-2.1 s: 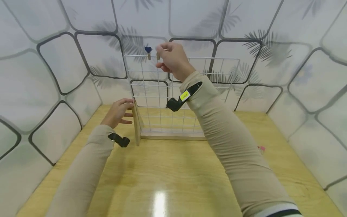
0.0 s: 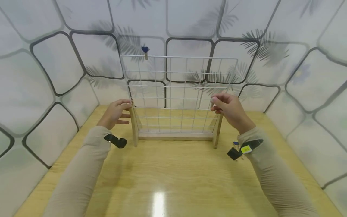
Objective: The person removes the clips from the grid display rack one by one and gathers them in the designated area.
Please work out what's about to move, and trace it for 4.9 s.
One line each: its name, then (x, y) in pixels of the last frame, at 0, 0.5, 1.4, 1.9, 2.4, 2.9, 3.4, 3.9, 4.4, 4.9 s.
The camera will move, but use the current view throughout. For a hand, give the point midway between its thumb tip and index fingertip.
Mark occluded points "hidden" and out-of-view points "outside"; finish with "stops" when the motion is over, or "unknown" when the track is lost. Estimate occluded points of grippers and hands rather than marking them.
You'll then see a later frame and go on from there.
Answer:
white heart wooden clip: (213, 102) (237, 124) (250, 149) (248, 154) stops
right hand: (211, 99) (235, 120) (250, 148) (248, 153) (249, 147) (241, 119) (216, 92) (191, 75) (166, 52) (150, 43)

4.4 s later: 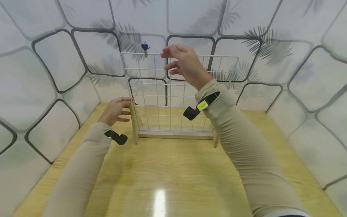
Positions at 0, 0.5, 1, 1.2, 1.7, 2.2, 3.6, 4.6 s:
dark blue heart wooden clip: (145, 49) (145, 49) (145, 49) (145, 49) (147, 45) (173, 71) (253, 143) (257, 155)
right hand: (166, 50) (149, 41) (143, 46) (144, 47) (147, 41) (172, 68) (251, 138) (256, 155)

